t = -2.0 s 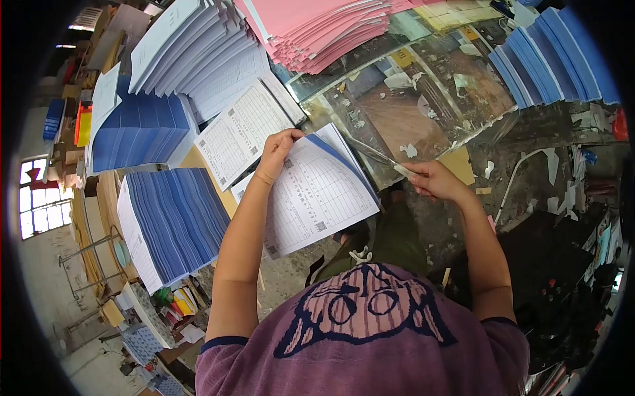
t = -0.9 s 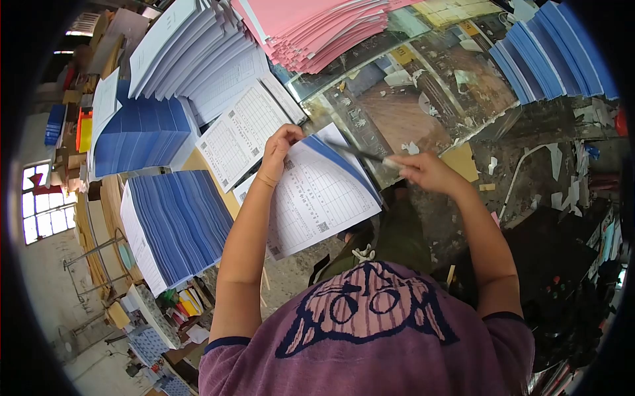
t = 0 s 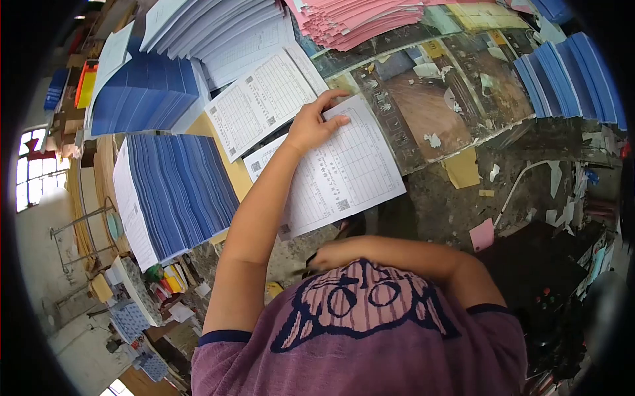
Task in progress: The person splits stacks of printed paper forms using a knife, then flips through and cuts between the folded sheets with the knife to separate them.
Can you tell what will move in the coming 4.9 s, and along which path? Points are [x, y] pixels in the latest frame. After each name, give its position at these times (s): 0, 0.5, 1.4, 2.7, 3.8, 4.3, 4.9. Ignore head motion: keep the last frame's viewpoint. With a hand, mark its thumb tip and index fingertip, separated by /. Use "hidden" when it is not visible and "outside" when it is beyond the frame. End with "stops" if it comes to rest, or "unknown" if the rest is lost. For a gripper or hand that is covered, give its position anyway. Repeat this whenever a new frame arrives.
knife with pale handle: [422, 141] [391, 105] hidden hidden [391, 122] stops
thick stack of printed forms with blue spine: [261, 103] [256, 102] [244, 127] [218, 108] [292, 209] [287, 212] [310, 202]
thin pad of printed forms: [332, 170] [317, 184] [317, 184] [317, 184] hidden hidden hidden
left hand: [345, 121]/[345, 94] [222, 126]/[218, 124] [183, 201]/[187, 198] [190, 259]/[192, 246] [227, 240]/[245, 235] [231, 254]/[235, 237] [263, 245]/[243, 223]
right hand: [323, 260]/[310, 262] [414, 135]/[409, 117] [269, 113]/[274, 104] [231, 104]/[237, 96] [350, 247]/[362, 229] [337, 257]/[344, 218] [357, 212]/[368, 158]

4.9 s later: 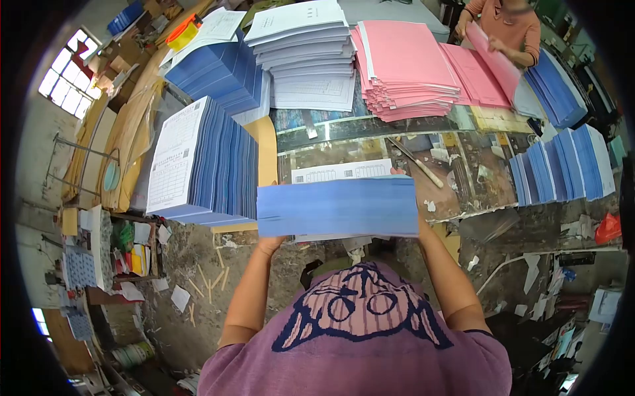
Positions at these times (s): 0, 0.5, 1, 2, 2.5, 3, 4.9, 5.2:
thick stack of printed forms with blue spine: [337, 207] [401, 166] [512, 170] [486, 193] stops
left hand: [295, 221]/[283, 201] [371, 175]/[358, 159] [497, 162]/[492, 171] unknown
right hand: [381, 209]/[398, 176] [458, 183]/[461, 165] [530, 173]/[528, 175] unknown

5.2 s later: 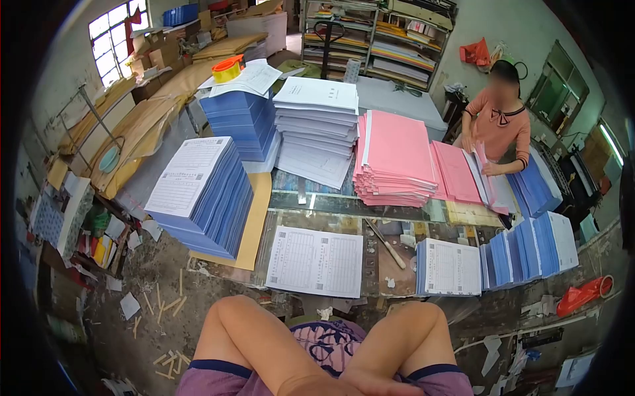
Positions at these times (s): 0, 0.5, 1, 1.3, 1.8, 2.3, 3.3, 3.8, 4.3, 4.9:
knife with pale handle: [386, 244] [386, 244] [388, 241] [376, 241] [393, 251] [346, 250] [345, 248] [350, 230] [352, 240] [343, 251]
left hand: outside [366, 303]/[384, 291] [315, 247]/[317, 237] [304, 237]/[304, 234] [311, 237]/[313, 236] [313, 276]/[315, 266] [313, 277]/[318, 267] [318, 269]/[323, 258] [317, 276]/[318, 269] [316, 278]/[317, 272]
right hand: [418, 389]/outside [379, 266]/[379, 252] [391, 258]/[394, 257] [382, 258]/[384, 258] [384, 261]/[386, 257] [365, 255]/[362, 241] [364, 250]/[362, 244] [366, 240]/[364, 236] [368, 252]/[365, 242] [364, 255]/[362, 241]

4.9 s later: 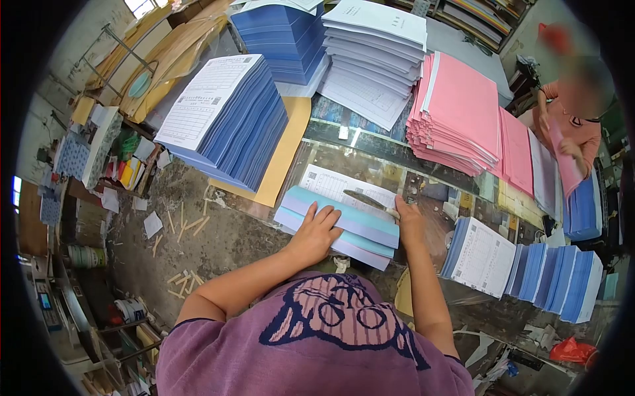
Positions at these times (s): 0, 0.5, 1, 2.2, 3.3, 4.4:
knife with pale handle: [374, 203] [385, 181] [420, 198] [412, 191] [411, 193] [382, 188]
left hand: [333, 237]/[336, 230] [336, 232]/[352, 224] [330, 231]/[346, 224] [333, 242]/[342, 235] stops
right hand: [396, 216]/[398, 199] [399, 199]/[400, 194] [402, 215]/[400, 204] [406, 198]/[405, 195] [399, 203]/[398, 200] [397, 207]/[402, 202]

